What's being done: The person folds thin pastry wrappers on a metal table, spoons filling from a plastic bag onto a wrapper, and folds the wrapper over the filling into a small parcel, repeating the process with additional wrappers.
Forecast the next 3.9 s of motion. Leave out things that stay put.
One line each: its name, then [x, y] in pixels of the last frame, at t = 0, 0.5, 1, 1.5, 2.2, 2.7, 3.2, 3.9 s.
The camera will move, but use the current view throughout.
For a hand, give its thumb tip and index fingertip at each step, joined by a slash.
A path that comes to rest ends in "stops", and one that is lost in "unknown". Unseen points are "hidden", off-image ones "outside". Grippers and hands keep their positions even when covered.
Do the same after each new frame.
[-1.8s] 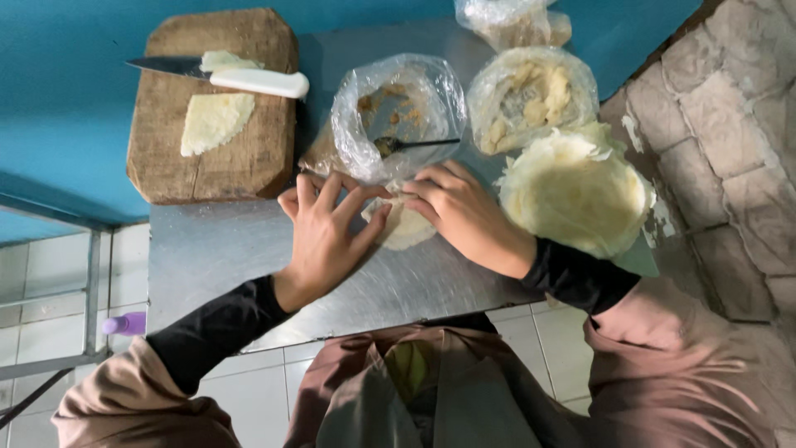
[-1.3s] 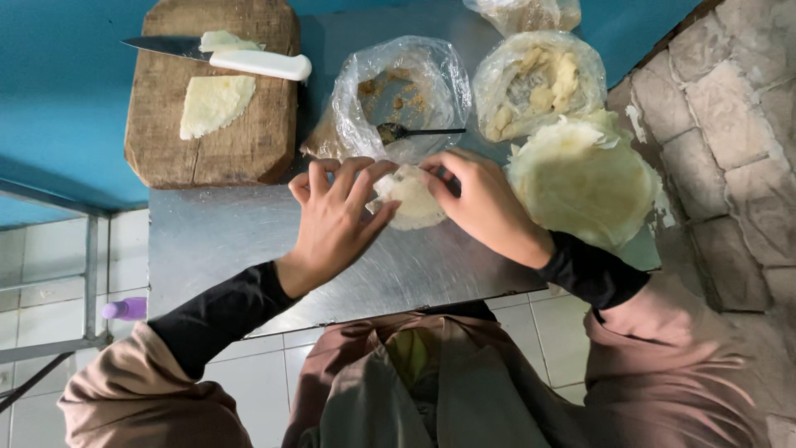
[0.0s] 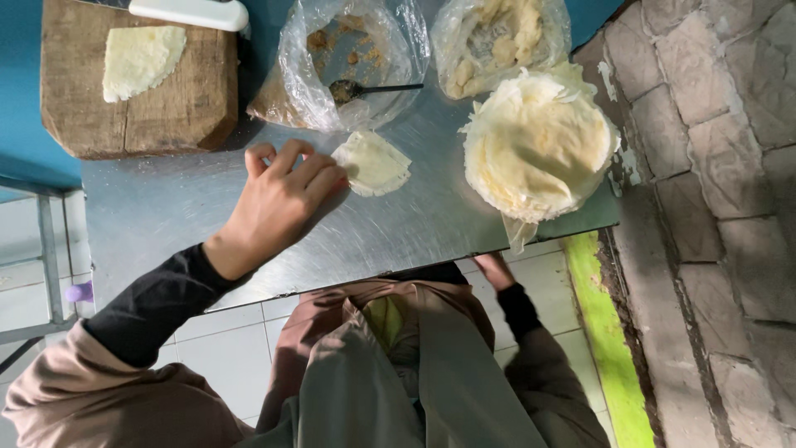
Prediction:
small black spoon: [368, 90] [368, 90] [368, 90] [368, 90] [353, 78] [330, 61] [339, 79] [378, 103]
left hand: [342, 186]/[337, 174] [343, 191]/[345, 167] [338, 199]/[349, 182] [351, 198]/[344, 184] [350, 207]/[342, 189] [350, 206]/[337, 189] [342, 206]/[341, 195] [343, 208]/[340, 195]
right hand: [446, 242]/[441, 242] [424, 229]/[421, 228] [436, 248]/[428, 247] [485, 306]/[461, 288] [372, 75]/[375, 72] [331, 73]/[322, 64] [342, 85]/[333, 78] [387, 99]/[374, 99]

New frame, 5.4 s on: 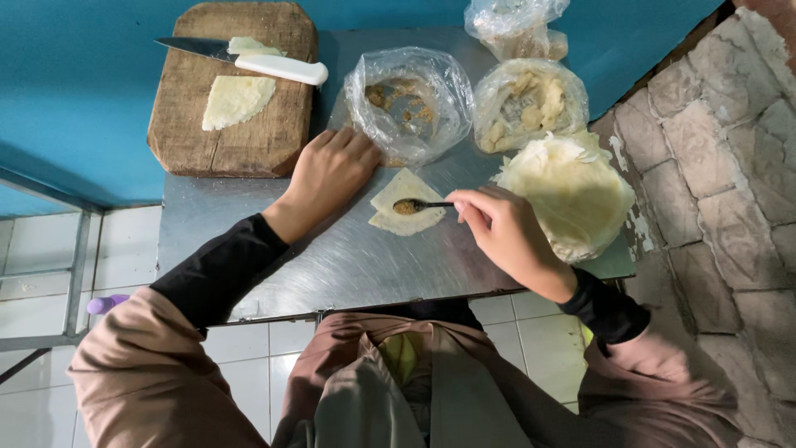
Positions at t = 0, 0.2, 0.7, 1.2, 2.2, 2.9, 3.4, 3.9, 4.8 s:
small black spoon: [425, 205] [425, 206] [430, 214] [428, 215] [420, 88] [418, 88] [423, 85] [423, 87] [429, 199]
clear plastic bag of brown filling: [408, 106] [404, 91] stops
left hand: [368, 162]/[364, 154] [359, 135]/[361, 126] [353, 207]/[345, 196] [374, 226]/[364, 219] [379, 223]/[372, 213] [379, 223]/[372, 214] [378, 224]/[373, 213] [381, 225]/[375, 215] [388, 220]/[375, 215]
right hand: [462, 206]/[453, 198] [465, 217]/[452, 202] [480, 234]/[462, 214] [469, 231]/[455, 216] [451, 115]/[436, 93] [442, 116]/[441, 105] [443, 87]/[434, 85] [447, 82]/[442, 88] [466, 200]/[458, 189]

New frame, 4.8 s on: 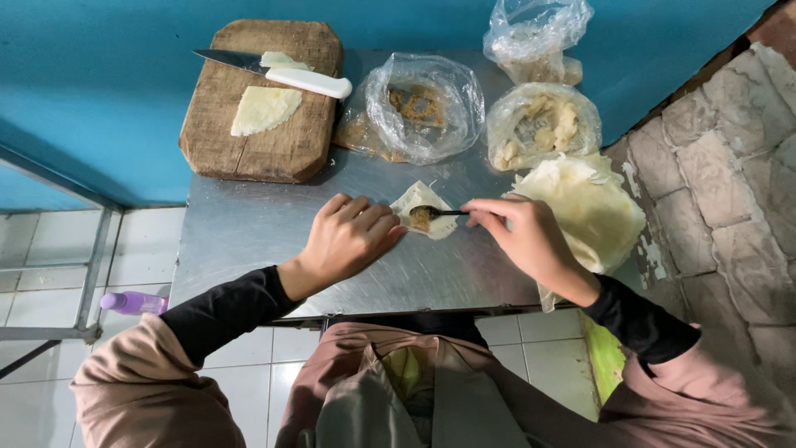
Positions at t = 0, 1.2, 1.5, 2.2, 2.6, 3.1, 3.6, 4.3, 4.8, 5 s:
small black spoon: [442, 213] [468, 130] [439, 138] stops
left hand: [400, 230]/[388, 225] [404, 233]/[402, 220] [407, 234]/[414, 214] [405, 242]/[406, 224] [406, 242]/[410, 222] [406, 245]/[414, 226] [407, 245]/[422, 218] [398, 244]/[409, 232] [410, 250]/[408, 229] [410, 233]/[406, 222]
right hand: [478, 216]/[470, 204] [497, 138]/[488, 134] [444, 137]/[451, 135] [458, 230]/[460, 217] [455, 232]/[457, 223] [433, 226]/[428, 214] [432, 233]/[431, 213] [448, 252]/[428, 239] [432, 229]/[430, 219] [433, 222]/[432, 212]

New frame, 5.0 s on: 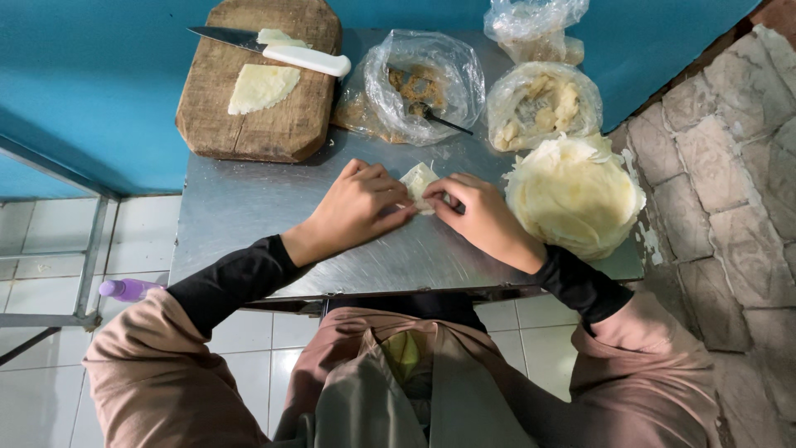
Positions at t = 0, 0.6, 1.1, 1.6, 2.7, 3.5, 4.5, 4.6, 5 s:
left hand: [409, 215]/[406, 204] [405, 214]/[403, 202] [400, 199]/[397, 198] [405, 202]/[405, 193] [415, 203]/[409, 193] [416, 198]/[410, 186] [414, 194]/[411, 175] [414, 191]/[411, 175] [411, 197]/[412, 164]
right hand: [432, 204]/[431, 195] [430, 214]/[431, 203] [431, 199]/[432, 193] [434, 203]/[435, 195] [431, 197]/[435, 190] [431, 194]/[428, 186] [428, 191]/[426, 176] [428, 191]/[431, 173] [431, 181]/[431, 166]

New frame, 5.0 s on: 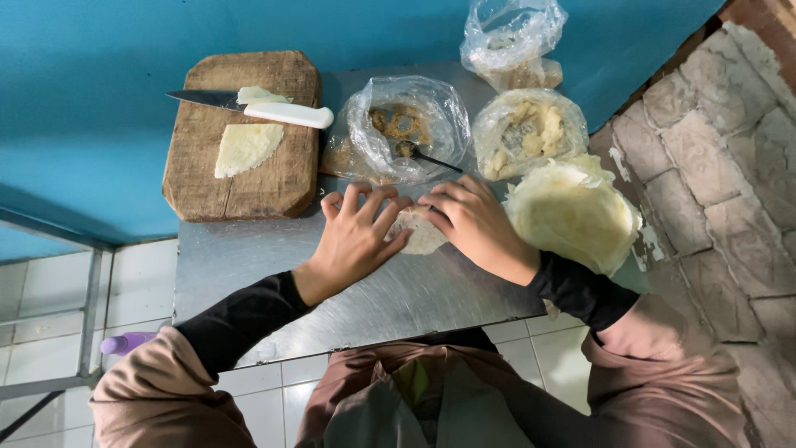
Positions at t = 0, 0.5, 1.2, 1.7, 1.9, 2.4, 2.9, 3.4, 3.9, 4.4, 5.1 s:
small black spoon: [428, 158] [428, 158] [428, 158] [428, 158] [428, 158] [428, 158] [428, 158] [418, 157] [414, 119] [407, 146] [417, 173]
thin pastry wrapper: [415, 208] [436, 204] hidden hidden hidden hidden hidden hidden hidden hidden hidden
left hand: [408, 233]/[405, 201] [406, 234]/[391, 191] [360, 232]/[357, 205] [342, 246]/[353, 228] [355, 257]/[368, 235] [367, 245]/[383, 229] [385, 250]/[395, 234] [393, 250]/[395, 235] stops
right hand: [425, 215]/[424, 199] [445, 216]/[446, 203] [487, 333]/[475, 318] [474, 272]/[467, 258] [470, 273]/[462, 263] [501, 353]/[496, 349] [483, 184]/[482, 173] [435, 164]/[432, 154] [435, 121]/[427, 114] [425, 139]/[418, 140] [428, 168]/[419, 170]

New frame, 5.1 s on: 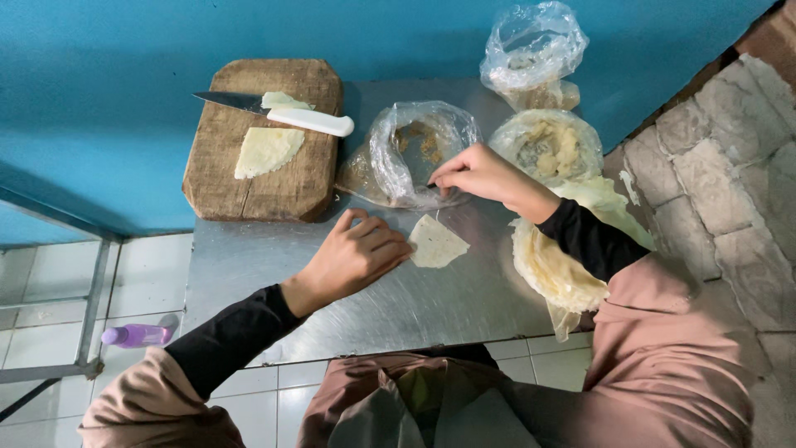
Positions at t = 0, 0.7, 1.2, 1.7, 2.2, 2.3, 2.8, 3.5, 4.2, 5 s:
small black spoon: [430, 185] [458, 231] [448, 243] [465, 220] [465, 245] [462, 245] [463, 240] [433, 151] [448, 141] [449, 147]
left hand: [403, 260]/[408, 245] [407, 258]/[401, 248] [407, 258]/[404, 249] [408, 262]/[402, 252] [423, 260]/[404, 247] [423, 258]/[405, 246] [423, 261]/[404, 249] [409, 255]/[410, 242] stops
right hand: [441, 180]/[432, 182] [486, 231]/[477, 223] [490, 257]/[476, 240] [502, 227]/[491, 213] [494, 246]/[485, 235] [491, 245]/[481, 234] [494, 237]/[483, 231] [460, 176]/[451, 163] [464, 153]/[459, 143] [475, 150]/[467, 143]

